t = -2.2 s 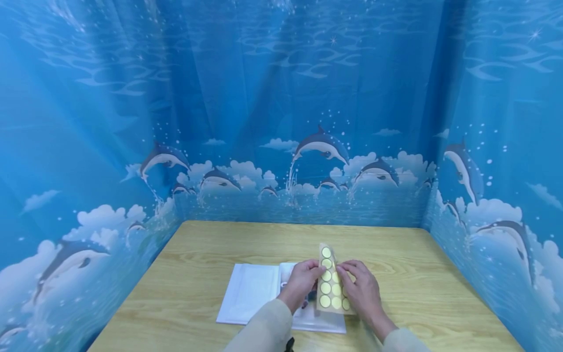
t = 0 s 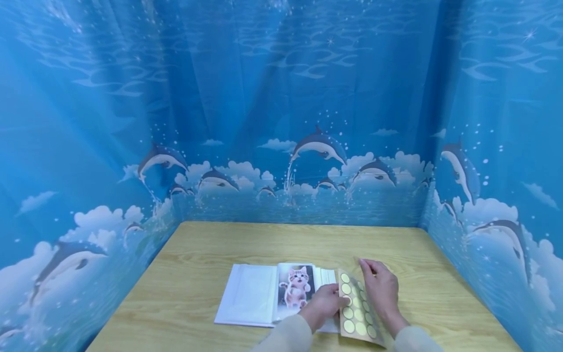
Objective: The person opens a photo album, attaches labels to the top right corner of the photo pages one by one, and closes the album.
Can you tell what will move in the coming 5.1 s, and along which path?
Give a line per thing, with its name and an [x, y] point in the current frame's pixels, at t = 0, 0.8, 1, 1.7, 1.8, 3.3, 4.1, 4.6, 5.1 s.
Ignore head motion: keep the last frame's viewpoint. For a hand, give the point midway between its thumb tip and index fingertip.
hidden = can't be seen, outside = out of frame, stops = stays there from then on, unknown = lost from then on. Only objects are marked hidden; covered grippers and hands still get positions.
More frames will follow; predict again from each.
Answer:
round gold sticker: [356, 260] [353, 261] [352, 261] [346, 262] [344, 262] [306, 268] [302, 270] stops
left hand: [350, 296] [336, 279] [329, 274] [300, 289] [301, 292] unknown
right hand: [361, 262] [357, 262] [356, 263] [349, 262] [346, 261] [308, 269] [305, 272] [305, 282] [303, 278]

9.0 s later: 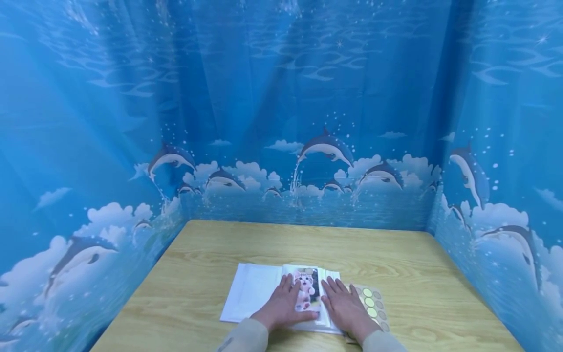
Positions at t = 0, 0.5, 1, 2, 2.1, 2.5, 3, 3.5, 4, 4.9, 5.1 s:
left hand: [307, 298] [305, 295] [301, 292] [278, 284] [273, 284] [262, 286] [246, 296] [238, 303] [235, 296] [290, 288] [300, 296]

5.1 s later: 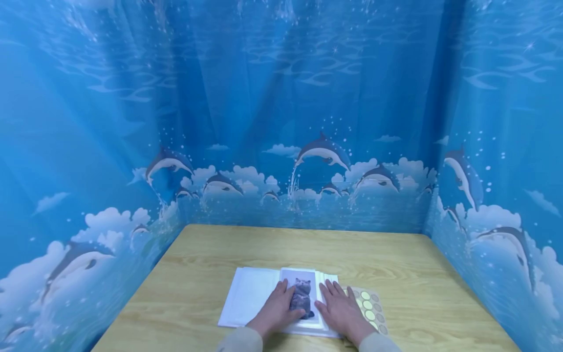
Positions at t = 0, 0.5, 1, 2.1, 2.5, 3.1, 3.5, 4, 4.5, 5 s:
sheet of round gold stickers: [367, 312] [367, 312] [367, 312] [362, 318] [362, 306] [362, 297] [360, 294] [357, 285] [353, 281] [349, 279]

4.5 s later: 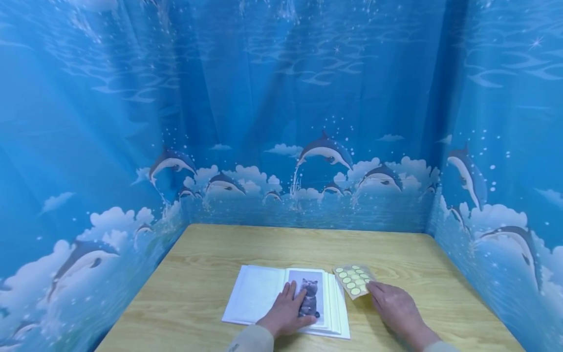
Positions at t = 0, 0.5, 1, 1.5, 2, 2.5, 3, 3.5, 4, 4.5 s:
right hand: [370, 289] [361, 288] [357, 288] [357, 287] [357, 287] [360, 289] [360, 297] [356, 307] [360, 275] [352, 269]

